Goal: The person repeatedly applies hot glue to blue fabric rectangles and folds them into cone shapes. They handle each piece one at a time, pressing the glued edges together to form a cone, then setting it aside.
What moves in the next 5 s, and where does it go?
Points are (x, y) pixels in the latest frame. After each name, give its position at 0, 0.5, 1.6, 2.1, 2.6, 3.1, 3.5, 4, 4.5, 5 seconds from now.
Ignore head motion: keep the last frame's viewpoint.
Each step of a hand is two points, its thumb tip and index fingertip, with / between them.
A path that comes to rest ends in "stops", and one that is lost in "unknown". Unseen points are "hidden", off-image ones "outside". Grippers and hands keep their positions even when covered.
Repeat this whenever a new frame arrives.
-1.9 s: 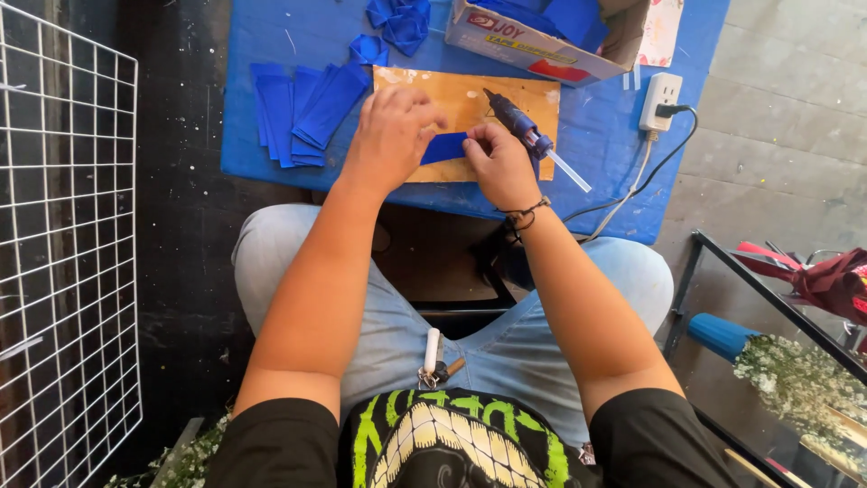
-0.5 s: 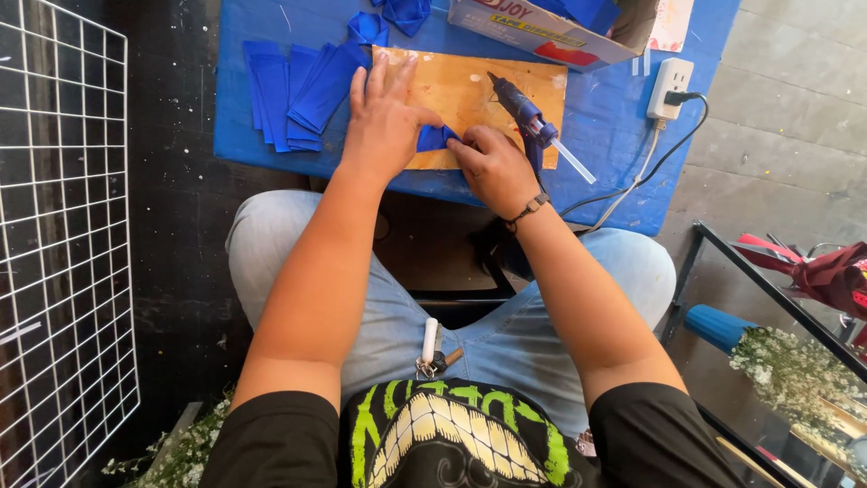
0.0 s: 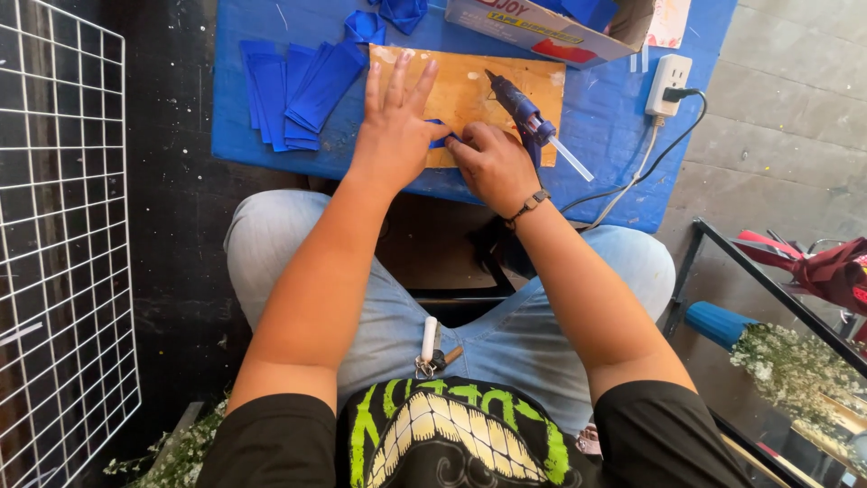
blue fabric piece: (438, 134) (438, 133) (443, 131) (451, 137) (461, 127) (476, 129) (478, 127) (478, 126) (489, 118) (480, 119)
left hand: (435, 136)/(453, 130) (428, 136)/(452, 128) (446, 145)/(441, 137) (437, 130)/(436, 121) (461, 134)/(457, 90) (481, 140)/(473, 100) (484, 145)/(480, 100) (485, 146)/(484, 99) (499, 156)/(481, 88) (493, 145)/(477, 93)
right hand: (458, 147)/(451, 144) (474, 150)/(457, 137) (478, 161)/(465, 142) (497, 191)/(499, 152) (477, 184)/(489, 159) (494, 167)/(495, 161) (507, 153)/(518, 148) (504, 148)/(505, 147) (510, 148)/(512, 154) (536, 158)/(539, 126)

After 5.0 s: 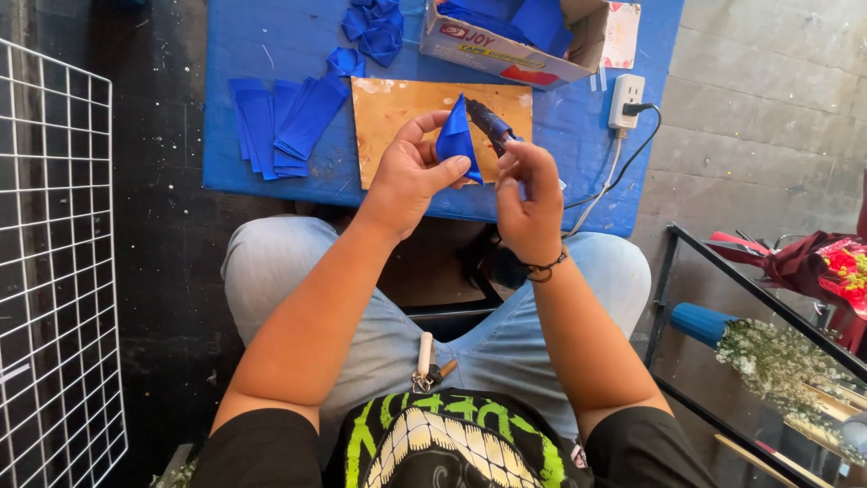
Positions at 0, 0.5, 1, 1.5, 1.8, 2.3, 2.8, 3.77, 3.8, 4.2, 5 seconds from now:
blue fabric piece: (457, 140) (468, 145) (474, 141) (481, 146) (478, 155) (479, 162) (472, 167) (489, 166) (487, 166) (491, 169) (487, 182)
left hand: (470, 162)/(452, 117) (476, 170)/(459, 117) (476, 169)/(465, 107) (471, 175)/(468, 114) (466, 180)/(464, 119) (477, 185)/(480, 171) (479, 183)/(479, 174) (481, 185)/(480, 181) (480, 185)/(480, 182) (487, 183)/(484, 185) (479, 178)/(477, 188)
right hand: (510, 172)/(510, 143) (489, 176)/(484, 172) (486, 166)/(495, 169) (483, 168)/(498, 166) (477, 181)/(491, 170) (502, 145)/(513, 138) (496, 168)/(487, 165) (505, 169)/(503, 184) (504, 170)/(501, 185) (496, 175)/(505, 190) (500, 174)/(502, 183)

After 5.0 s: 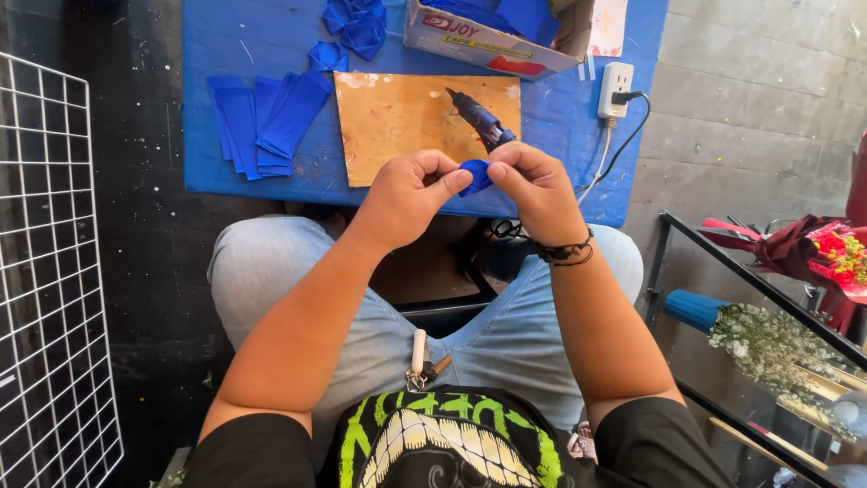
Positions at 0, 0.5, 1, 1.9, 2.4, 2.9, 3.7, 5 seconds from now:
blue fabric piece: (474, 176) (476, 183) (476, 182) (486, 183) (487, 171) (491, 174) (379, 12) (393, 14)
blue fabric piece: (295, 115) (295, 115) (295, 115) (295, 115) (295, 115) (295, 115) hidden (298, 90)
left hand: (466, 173)/(465, 182) (470, 181)/(468, 187) (469, 170)/(466, 172) (474, 173)/(471, 181) (476, 183)/(472, 189) (472, 178)/(472, 184) (367, 23)/(365, 55) (275, 117)/(270, 112)
right hand: (488, 167)/(490, 177) (489, 165)/(492, 181) (492, 169)/(492, 188) (489, 195)/(490, 182) (489, 186)/(494, 186) (485, 189)/(491, 191) (485, 219)/(474, 216) (468, 152)/(495, 132)

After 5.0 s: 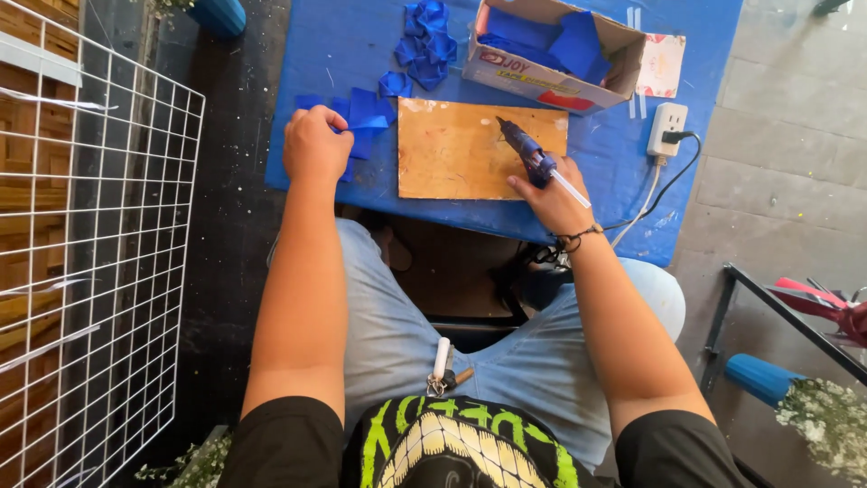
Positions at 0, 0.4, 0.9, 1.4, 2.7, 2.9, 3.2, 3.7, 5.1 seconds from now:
blue fabric piece: (363, 114) (440, 132) (471, 147) (463, 156) (462, 156) (462, 156) (462, 157) (462, 157) (460, 171)
blue hot glue gun: (530, 152) (544, 149) (543, 157) (524, 160) (506, 159) (507, 164) (509, 174) (512, 188) (537, 153)
left hand: (342, 136)/(339, 132) (432, 143)/(428, 138) (465, 185)/(472, 158) (462, 194)/(465, 161) (460, 198)/(467, 175) (460, 199)/(467, 177) (459, 199)/(466, 178) (457, 198)/(465, 178) (465, 151)/(470, 145)
right hand: (509, 180)/(537, 164) (530, 168)/(541, 164) (536, 176)/(540, 180) (516, 176)/(527, 185) (497, 171)/(513, 180) (497, 179)/(515, 185) (498, 186)/(516, 191) (500, 201)/(522, 209) (523, 230)/(537, 236)

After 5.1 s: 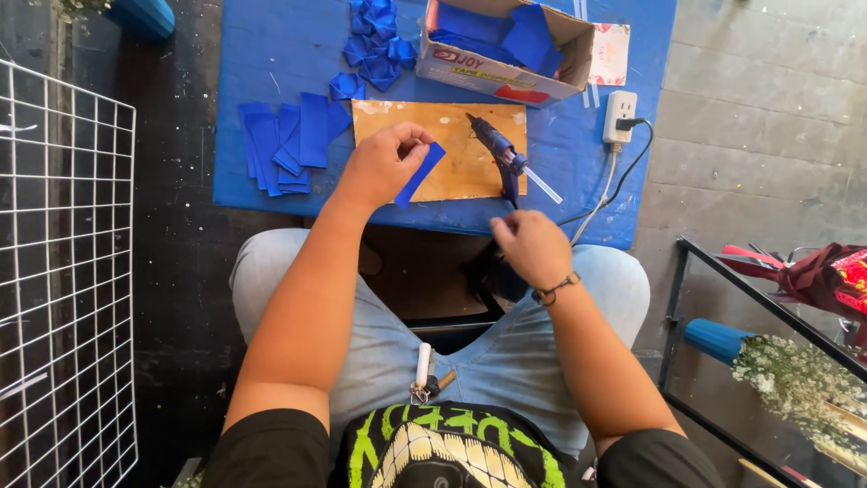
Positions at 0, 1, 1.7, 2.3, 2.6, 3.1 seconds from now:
left hand: (423, 151)/(428, 143) (415, 167)/(426, 170) (415, 166)/(425, 170) (414, 160)/(423, 161) (423, 177)/(435, 171) (425, 177)/(435, 169)
right hand: (489, 225)/(503, 230) (453, 182)/(440, 174) (449, 183)/(439, 176) (451, 185)/(438, 178) (453, 187)/(439, 178) (457, 188)/(443, 175)

